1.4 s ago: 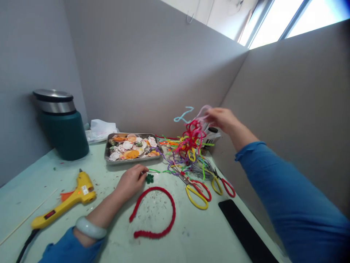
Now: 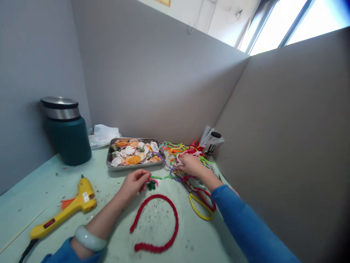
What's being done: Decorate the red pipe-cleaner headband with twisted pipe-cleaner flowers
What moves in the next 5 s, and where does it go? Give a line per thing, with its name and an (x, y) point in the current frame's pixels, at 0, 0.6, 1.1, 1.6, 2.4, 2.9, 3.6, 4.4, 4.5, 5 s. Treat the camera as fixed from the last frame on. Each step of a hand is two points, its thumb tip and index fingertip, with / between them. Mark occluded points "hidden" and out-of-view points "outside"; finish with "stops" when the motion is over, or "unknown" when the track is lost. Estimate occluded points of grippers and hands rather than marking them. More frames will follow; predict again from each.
light blue pipe cleaner: hidden hidden hidden (160, 134) (171, 176) (168, 180) stops
tangled bunch of red and pale pink pipe cleaners: (191, 153) (186, 163) (183, 160) stops
left hand: (152, 173)/(150, 177) (143, 167)/(143, 170) (144, 168)/(144, 171) (151, 185)/(152, 183) (151, 181)/(150, 180) (152, 183)/(152, 182) (146, 181)/(152, 177) (151, 180)/(151, 175) (153, 186)/(155, 182) (159, 184)/(158, 176)
right hand: (176, 165)/(180, 164) (170, 159)/(178, 158) (164, 141)/(168, 144) (163, 137)/(164, 137) (175, 171)/(176, 175) (172, 174)/(173, 177) (174, 173)/(174, 176) (173, 174)/(173, 177) (173, 173)/(173, 177) (171, 179)/(170, 180)

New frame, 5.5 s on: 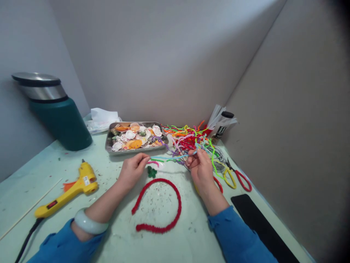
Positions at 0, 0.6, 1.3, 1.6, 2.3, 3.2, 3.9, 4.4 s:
light blue pipe cleaner: (173, 158) (177, 159) (186, 164) (190, 176) (193, 174) (193, 178) (195, 175) (197, 179)
left hand: (149, 158)/(150, 161) (154, 160)/(155, 165) (159, 167)/(160, 169) (159, 169)/(161, 169) (160, 169)/(159, 174) (159, 170)/(159, 177) (162, 169)/(159, 173) (163, 172)/(159, 173)
right hand: (198, 149)/(197, 153) (186, 153)/(184, 149) (167, 167)/(165, 165) (165, 169)/(164, 170) (166, 169)/(166, 171) (166, 170)/(164, 170) (168, 167)/(167, 167) (167, 167)/(166, 167)

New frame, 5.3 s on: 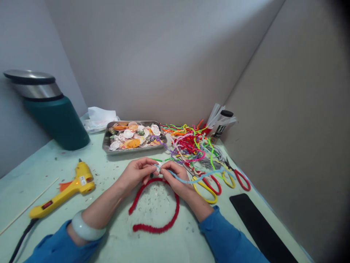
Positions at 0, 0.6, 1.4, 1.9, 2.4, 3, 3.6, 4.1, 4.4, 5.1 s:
light blue pipe cleaner: (195, 181) (197, 183) (197, 183) (196, 182) (197, 182) (190, 158) (167, 183) (148, 199) (146, 217) (118, 208)
left hand: (158, 166)/(158, 165) (159, 167)/(156, 169) (159, 167)/(161, 164) (159, 170)/(161, 167) (161, 169)/(161, 165) (159, 166)/(156, 167) (154, 160)/(159, 158) (150, 160)/(158, 165) (161, 174)/(166, 184) (163, 173)/(162, 173)
right hand: (163, 170)/(161, 173) (163, 169)/(162, 172) (163, 168)/(163, 173) (163, 170)/(163, 174) (163, 168)/(162, 172) (169, 161)/(166, 159) (161, 172)/(164, 188) (160, 177)/(161, 192) (163, 166)/(160, 166) (166, 164)/(165, 168)

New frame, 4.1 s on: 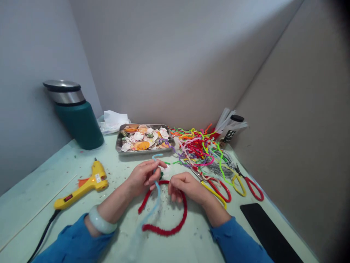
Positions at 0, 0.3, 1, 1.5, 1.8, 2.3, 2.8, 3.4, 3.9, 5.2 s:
light blue pipe cleaner: (157, 200) (156, 217) (130, 206) (133, 205) (130, 210) (131, 209) (130, 210) (132, 208) (127, 209) (127, 211)
large scissors with yellow and red handles: (211, 186) (211, 186) (211, 186) (211, 186) (211, 186) (211, 186) (211, 186) (211, 186) (205, 184) (193, 189)
left hand: (160, 162)/(167, 167) (171, 176)/(175, 187) (172, 175)/(171, 175) (169, 168)/(166, 176) (168, 166)/(166, 172) (169, 168)/(167, 174) (171, 170)/(169, 171) (170, 172)/(166, 175) (165, 164)/(159, 167) (162, 161)/(159, 165)
right hand: (169, 179)/(170, 194) (172, 168)/(170, 168) (175, 167)/(174, 170) (175, 168)/(174, 171) (172, 170)/(172, 171) (173, 169)/(174, 170) (176, 166)/(172, 164) (174, 170)/(173, 175) (210, 185)/(209, 185) (187, 191)/(188, 174)

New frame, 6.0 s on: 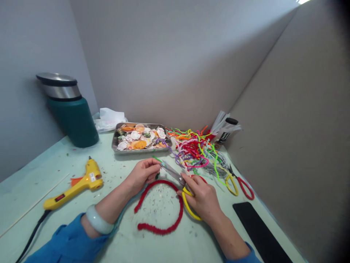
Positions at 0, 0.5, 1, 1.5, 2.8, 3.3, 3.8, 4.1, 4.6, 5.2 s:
light blue pipe cleaner: (124, 210) (123, 211) (124, 211) (121, 212) (140, 191) (167, 166) (181, 157) stops
large scissors with yellow and red handles: (186, 187) (185, 187) (185, 187) (197, 182) (206, 187) stops
left hand: (163, 166)/(161, 167) (161, 167)/(162, 166) (161, 166)/(161, 168) (162, 164)/(161, 168) (164, 167)/(166, 170) (164, 168)/(167, 173) (161, 163)/(161, 170) (158, 159)/(159, 166) (157, 160)/(153, 170) (159, 162)/(160, 170)
right hand: (180, 191)/(182, 174) (182, 189)/(183, 174) (187, 190)/(182, 176) (203, 185)/(198, 175) (182, 160)/(177, 163) (201, 153)/(195, 158) (209, 152)/(204, 158) (212, 153)/(207, 157) (214, 154)/(209, 156) (201, 159)/(198, 147)

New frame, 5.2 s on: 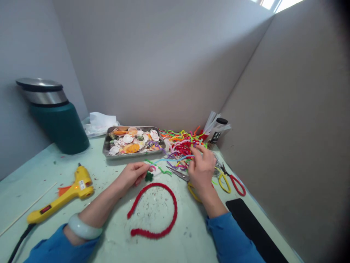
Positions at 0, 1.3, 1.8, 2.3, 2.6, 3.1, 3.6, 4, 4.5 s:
light blue pipe cleaner: (172, 159) (191, 177) (192, 177) (189, 176) stops
left hand: (151, 165)/(153, 173) (154, 171)/(153, 174) (155, 174)/(152, 179) (156, 174)/(152, 178) (154, 168)/(151, 172) (157, 175)/(152, 181) (158, 174)/(154, 180) (157, 174)/(153, 179) (156, 172)/(155, 173)
right hand: (193, 160)/(190, 148) (165, 171)/(162, 170) (166, 172)/(162, 172) (161, 175)/(158, 172) (161, 175)/(157, 174) (161, 174)/(158, 170) (162, 173)/(159, 174) (160, 175)/(157, 174) (160, 176)/(155, 173)

